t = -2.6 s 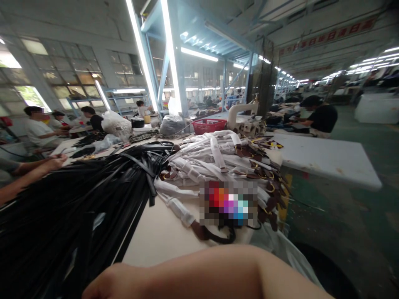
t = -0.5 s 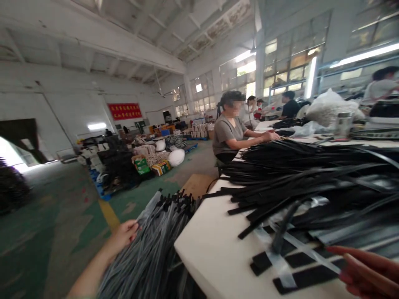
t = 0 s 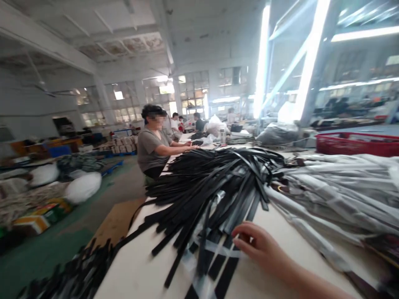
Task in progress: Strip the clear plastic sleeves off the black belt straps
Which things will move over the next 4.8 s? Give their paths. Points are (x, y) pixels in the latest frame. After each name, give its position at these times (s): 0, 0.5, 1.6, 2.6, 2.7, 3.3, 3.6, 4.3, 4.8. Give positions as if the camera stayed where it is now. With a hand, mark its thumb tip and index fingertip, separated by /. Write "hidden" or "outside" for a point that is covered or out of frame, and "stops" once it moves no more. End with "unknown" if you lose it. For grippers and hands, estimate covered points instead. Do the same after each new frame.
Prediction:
clear plastic sleeve: (219, 249) (233, 274) (244, 288) (219, 262) (218, 257) (217, 255) (215, 256) (222, 264) (217, 269)
black belt strap: hidden hidden hidden (230, 243) (230, 243) (245, 245) (238, 246) (237, 256) (247, 232)
right hand: (233, 243)/(232, 241) (261, 294)/outside (255, 256)/(256, 260) (240, 255)/(227, 232) (238, 246)/(226, 224) (253, 243)/(246, 249) (245, 236)/(262, 255) (247, 256)/(250, 244) (253, 223)/(254, 225)

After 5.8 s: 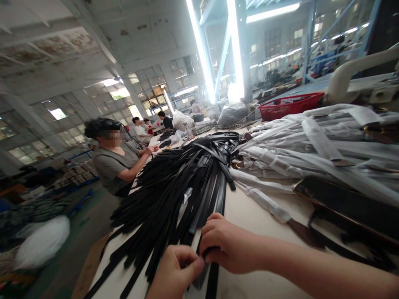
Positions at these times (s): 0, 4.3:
clear plastic sleeve: (197, 278) (202, 269)
black belt strap: (206, 253) (203, 236)
left hand: (207, 258)/(198, 276) (200, 248)/(193, 266)
right hand: (206, 260)/(202, 259) (194, 245)/(214, 257)

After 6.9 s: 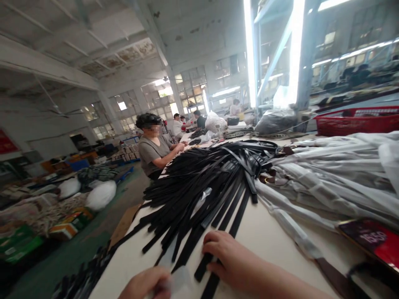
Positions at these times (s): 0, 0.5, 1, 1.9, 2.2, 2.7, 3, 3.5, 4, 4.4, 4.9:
clear plastic sleeve: (181, 282) hidden hidden (203, 242) (185, 243) (185, 251) (189, 255) (186, 254) (203, 250) (194, 260) (198, 257)
black belt strap: (215, 241) (215, 241) (215, 241) (215, 241) (222, 226) (213, 247) (212, 219) (211, 223) (213, 243) (216, 240) (217, 235)
right hand: (210, 270)/(201, 260) (211, 268)/(203, 261) (211, 227)/(198, 246) (203, 238)/(207, 250) (217, 273)/(206, 261) (221, 254)/(220, 256) (220, 219)/(227, 228) (222, 224)/(227, 232) (218, 239)/(224, 245) (223, 228)/(226, 235) (224, 219)/(231, 226)

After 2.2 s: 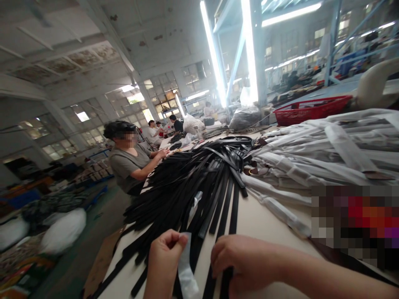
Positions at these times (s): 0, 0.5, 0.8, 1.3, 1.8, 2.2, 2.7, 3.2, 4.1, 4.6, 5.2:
clear plastic sleeve: (186, 270) (188, 280) (194, 284) (189, 284) (208, 271) (200, 289) (205, 284) (211, 282) (210, 298) (216, 293) (215, 291)
black belt strap: (221, 233) (218, 262) (211, 229) (210, 234) (216, 256) (220, 251) (219, 245) (221, 240) (223, 247) stops
left hand: (190, 234)/(185, 247) (192, 238)/(191, 241) (193, 238)/(192, 242) (194, 238)/(196, 242) (208, 257)/(213, 266) (212, 258)/(211, 273) (219, 256)/(220, 270) (217, 249)/(225, 265) (221, 252)/(231, 267) (212, 242)/(236, 273) (205, 237)/(231, 260)
right hand: (229, 295)/(214, 284) (229, 269)/(229, 272) (221, 227)/(229, 235) (223, 233)/(230, 239) (222, 251)/(229, 255) (225, 236)/(230, 243) (224, 226)/(232, 232) (226, 224)/(233, 231) (221, 232)/(232, 240) (219, 222)/(234, 233) (216, 230)/(229, 245)

